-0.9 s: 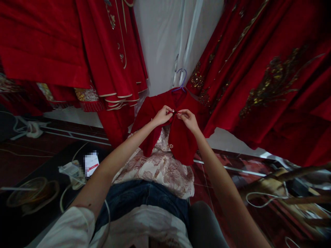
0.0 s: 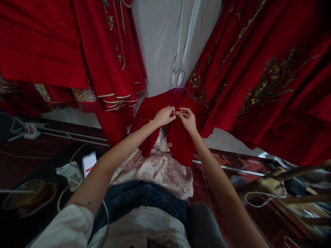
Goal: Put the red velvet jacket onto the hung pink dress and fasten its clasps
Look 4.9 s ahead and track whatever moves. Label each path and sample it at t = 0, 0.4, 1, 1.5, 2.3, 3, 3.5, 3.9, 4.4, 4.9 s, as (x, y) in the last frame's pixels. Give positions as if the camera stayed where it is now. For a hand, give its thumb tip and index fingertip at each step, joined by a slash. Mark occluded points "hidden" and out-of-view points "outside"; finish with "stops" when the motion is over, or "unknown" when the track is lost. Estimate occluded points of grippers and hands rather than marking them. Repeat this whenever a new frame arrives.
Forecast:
red velvet jacket: (172, 124) (173, 124) (174, 124) (171, 121) (170, 121) (169, 120) (166, 123) (166, 121) (166, 126) (165, 128)
left hand: (174, 116)/(175, 114) (175, 117)/(175, 116) (174, 116)/(176, 115) (173, 112)/(176, 111) (174, 126)/(177, 124) (169, 125)/(168, 130) (156, 122)/(159, 122) (170, 139)/(173, 138) (155, 121)/(153, 118) (159, 118)/(157, 119)
right hand: (178, 113)/(179, 110) (177, 115)/(178, 111) (176, 116)/(178, 109) (168, 123)/(178, 112) (181, 130)/(179, 125) (166, 131)/(170, 127) (171, 128)/(175, 121) (178, 119)/(177, 115) (162, 119)/(162, 117) (160, 121)/(159, 119)

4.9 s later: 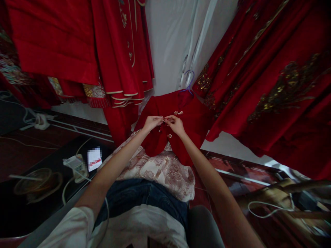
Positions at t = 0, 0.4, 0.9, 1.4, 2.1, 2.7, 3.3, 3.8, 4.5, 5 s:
red velvet jacket: (171, 128) (170, 129) (170, 129) (172, 124) (172, 121) stops
left hand: (165, 118)/(163, 119) (164, 121)/(164, 119) (165, 121)/(164, 120) (158, 138)/(160, 132) (167, 133)/(169, 129) (168, 131)/(169, 129) (165, 135)/(166, 131) (169, 132)/(169, 130) (170, 133)/(168, 131) (172, 134)/(172, 132)
right hand: (166, 121)/(165, 119) (166, 121)/(165, 119) (166, 119)/(166, 117) (171, 141)/(173, 136) (172, 129)/(175, 127) (171, 129)/(169, 128) (177, 138)/(176, 133) (175, 135)/(175, 131) (172, 136)/(172, 131) (172, 137)/(173, 130)

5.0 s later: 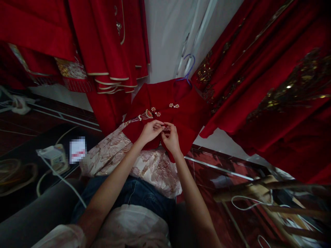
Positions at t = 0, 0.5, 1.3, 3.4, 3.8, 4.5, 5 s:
red velvet jacket: (168, 115) (168, 116) (173, 118) (180, 105) (134, 115) stops
pink brocade dress: (148, 163) (148, 163) (148, 163) (152, 145) (153, 146) (150, 148) (157, 150)
purple wire hanger: (185, 78) (185, 78) (185, 78) (179, 90) (180, 90) (174, 91) (186, 88)
left hand: (164, 128)/(164, 125) (156, 114)/(157, 111) (176, 109)/(175, 107) (146, 82)/(144, 84) (146, 81)/(147, 82) (143, 114)/(141, 114) (178, 114)/(177, 114)
right hand: (163, 132)/(165, 124) (168, 130)/(169, 124) (172, 135)/(173, 132) unknown

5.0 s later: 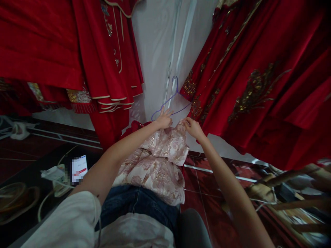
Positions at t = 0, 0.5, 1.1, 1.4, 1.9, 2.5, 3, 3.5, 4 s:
pink brocade dress: (156, 158) (158, 158) (155, 158) (155, 157) (156, 157) (151, 156) stops
purple wire hanger: (175, 102) (169, 105) (167, 105) (166, 104) (171, 104) stops
left hand: (172, 124)/(171, 124) (171, 128)/(170, 127) (167, 128)/(167, 129) (167, 128)/(166, 129) (162, 115)/(163, 116) (132, 111)/(134, 112) (132, 110)/(133, 111) (135, 104)/(136, 105) (131, 112)/(133, 113)
right hand: (184, 122)/(182, 122) (191, 121)/(189, 121) (204, 124)/(203, 125) (202, 120)/(201, 121) (193, 109)/(192, 114) (196, 109)/(194, 112) stops

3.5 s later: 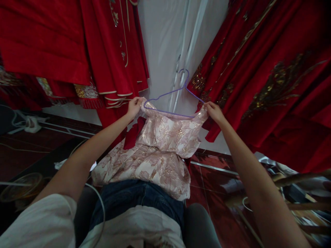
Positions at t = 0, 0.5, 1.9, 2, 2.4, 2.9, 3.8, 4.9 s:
red velvet jacket: (133, 134) (133, 134) hidden hidden (131, 130) (145, 111) (139, 115) (155, 111)
left hand: (142, 99)/(143, 100) (138, 107)/(140, 109) unknown
right hand: (205, 104)/(204, 107) (205, 105)/(204, 108) (203, 105)/(203, 109) (203, 105)/(203, 109) (202, 104)/(203, 110) (203, 103)/(203, 109) (202, 103)/(204, 110) (187, 104)/(189, 101)

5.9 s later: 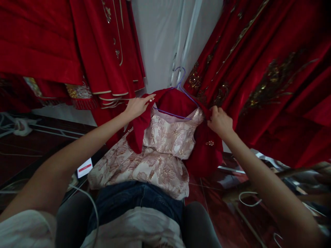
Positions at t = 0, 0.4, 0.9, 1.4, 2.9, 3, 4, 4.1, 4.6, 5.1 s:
red velvet jacket: (173, 104) (171, 108) (170, 126) (170, 127) (171, 124) (171, 124) (164, 128) (163, 128) (162, 128) (160, 129)
left hand: (149, 104)/(153, 97) (162, 115)/(165, 108) (165, 115)/(165, 110) (167, 115)/(167, 113) (169, 113)/(173, 115) (168, 113)/(174, 116) (154, 119)/(152, 117) (153, 117)/(153, 117) (151, 116)/(153, 116) (153, 118)/(154, 117)
right hand: (209, 118)/(210, 111) (185, 111)/(186, 107) (168, 115)/(172, 110) (170, 112)/(171, 111) (164, 131)/(177, 111) (166, 133)/(176, 115) (156, 121)/(161, 117) (156, 120)/(159, 117) (156, 118)/(157, 117) (156, 117)/(156, 117)

